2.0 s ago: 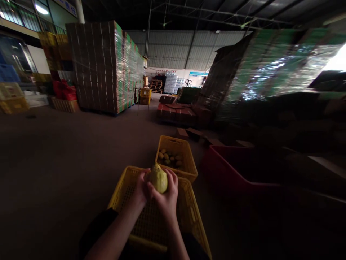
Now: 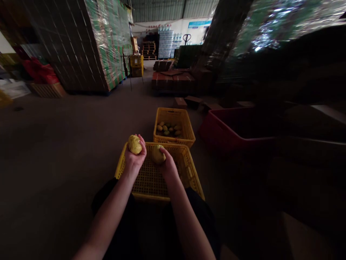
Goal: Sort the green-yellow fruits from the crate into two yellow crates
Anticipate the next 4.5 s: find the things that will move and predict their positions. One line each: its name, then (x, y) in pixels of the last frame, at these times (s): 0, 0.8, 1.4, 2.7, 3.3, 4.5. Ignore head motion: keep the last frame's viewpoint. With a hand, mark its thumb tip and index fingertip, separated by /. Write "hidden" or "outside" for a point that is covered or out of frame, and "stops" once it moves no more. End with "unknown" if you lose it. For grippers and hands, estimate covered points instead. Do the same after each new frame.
larger green fruit: (158, 155) (156, 157) (156, 156) (159, 152) (163, 151) (171, 166)
smaller yellow fruit: (135, 144) (139, 142) (139, 141) (135, 144) (133, 142) (145, 160)
left hand: (133, 141)/(134, 135) (136, 139)/(137, 132) (132, 138)/(136, 131) (132, 141)/(136, 136) (129, 138)/(132, 132) (148, 146)/(150, 157)
right hand: (160, 148)/(158, 149) (159, 152)/(155, 152) (161, 151)/(155, 153) (164, 147)/(161, 147) (170, 146)/(164, 145) (175, 152)/(171, 154)

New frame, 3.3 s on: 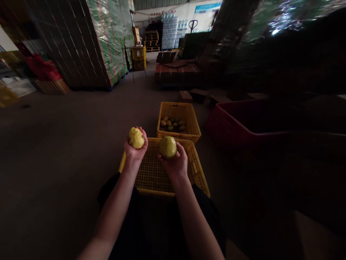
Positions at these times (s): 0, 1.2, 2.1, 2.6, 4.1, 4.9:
larger green fruit: (168, 147) (177, 162) (189, 153) (195, 155) (225, 188) (176, 147)
smaller yellow fruit: (136, 138) (149, 156) (146, 144) (145, 141) (148, 144) (141, 144)
left hand: (132, 134)/(135, 127) (152, 143)/(155, 153) (141, 140)/(144, 137) (141, 135)/(150, 135) (144, 132)/(158, 136) (139, 138)/(140, 133)
right hand: (175, 142)/(169, 141) (181, 148)/(176, 151) (192, 151)/(189, 143) (193, 151)/(191, 144) (228, 168)/(224, 192) (180, 145)/(180, 141)

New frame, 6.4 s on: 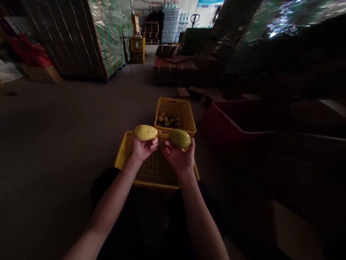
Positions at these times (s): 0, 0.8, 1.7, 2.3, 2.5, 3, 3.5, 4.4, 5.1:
larger green fruit: (179, 139) (177, 138) (178, 138) (178, 138) (177, 140) (174, 143) (186, 142) (167, 131) (147, 140)
smaller yellow fruit: (146, 133) (158, 132) (159, 131) (159, 130) (159, 131) (162, 136) (163, 135) (155, 135) (165, 142)
left hand: (140, 127)/(158, 132) (164, 137)/(153, 126) (163, 139)/(153, 124) (164, 139)/(154, 124) (165, 140)/(155, 125) (159, 126)/(162, 128) (156, 127)/(164, 126) (149, 125)/(159, 121) (140, 124)/(145, 128)
right hand: (192, 137)/(173, 137) (168, 145)/(185, 134) (169, 146)/(185, 134) (169, 146)/(185, 134) (169, 146)/(184, 135) (179, 135)/(175, 136) (196, 138)/(190, 136) (146, 139)/(161, 125) (175, 137)/(167, 133)

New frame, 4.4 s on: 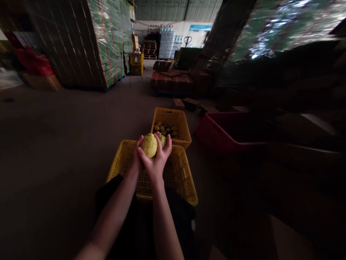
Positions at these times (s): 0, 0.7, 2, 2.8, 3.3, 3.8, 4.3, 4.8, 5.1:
larger green fruit: (161, 142) (141, 150) (140, 144) (138, 143) (133, 138) (129, 144) (141, 149) (147, 155) (166, 150)
smaller yellow fruit: (149, 145) (158, 152) (156, 147) (156, 150) (139, 164) (148, 154) (158, 147) (148, 142) (145, 146)
left hand: (144, 135)/(154, 131) (134, 134)/(139, 138) (133, 134)/(140, 132) (130, 139)/(134, 136) (126, 135)/(130, 131) (122, 140)/(127, 136) (136, 138)/(140, 138) (143, 141)/(148, 142) (140, 135)/(146, 137)
right hand: (140, 149)/(155, 135) (168, 148)/(160, 144) (158, 150)/(161, 139) (160, 147)/(158, 148) (141, 156)/(138, 158) (153, 148)/(149, 150) (160, 145)/(161, 140) (140, 155)/(148, 144) (157, 149)/(170, 144)

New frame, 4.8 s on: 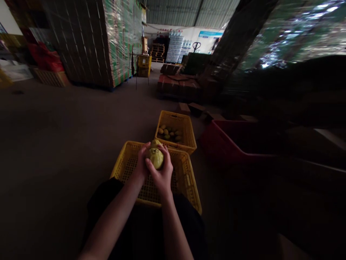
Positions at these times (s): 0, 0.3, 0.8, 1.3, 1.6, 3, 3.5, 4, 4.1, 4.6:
larger green fruit: (155, 159) (175, 156) (168, 160) (166, 160) (169, 161) (168, 162) (169, 163) (179, 163) (182, 163) (176, 167)
smaller yellow fruit: (155, 145) (152, 149) (152, 154) (154, 151) (153, 149) (147, 149) (156, 153) (153, 155) stops
left hand: (151, 143)/(155, 145) (148, 137)/(154, 140) (148, 143)/(155, 142) (149, 142)/(156, 140) (149, 141)/(154, 141) (144, 138)/(148, 137) (156, 141)/(157, 141) (151, 145)/(154, 144) (147, 145)/(150, 145) (149, 145)/(151, 146)
right hand: (148, 159)/(156, 148) (166, 154)/(180, 150) (159, 161)/(168, 153) (174, 152)/(172, 151) (175, 152)/(170, 153) (175, 151)/(169, 153) (179, 153)/(172, 152) unknown

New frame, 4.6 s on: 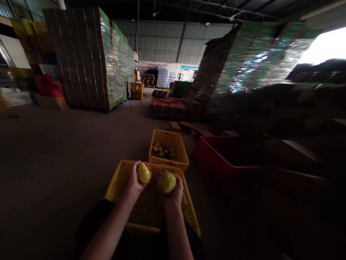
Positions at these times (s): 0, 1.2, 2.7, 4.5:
larger green fruit: (167, 183) hidden (161, 178) (172, 171)
smaller yellow fruit: (143, 173) (140, 175) (141, 169) (154, 163)
left hand: (142, 162)/(144, 162) (139, 164)/(141, 165) (137, 162)/(142, 160) (157, 169)/(152, 157)

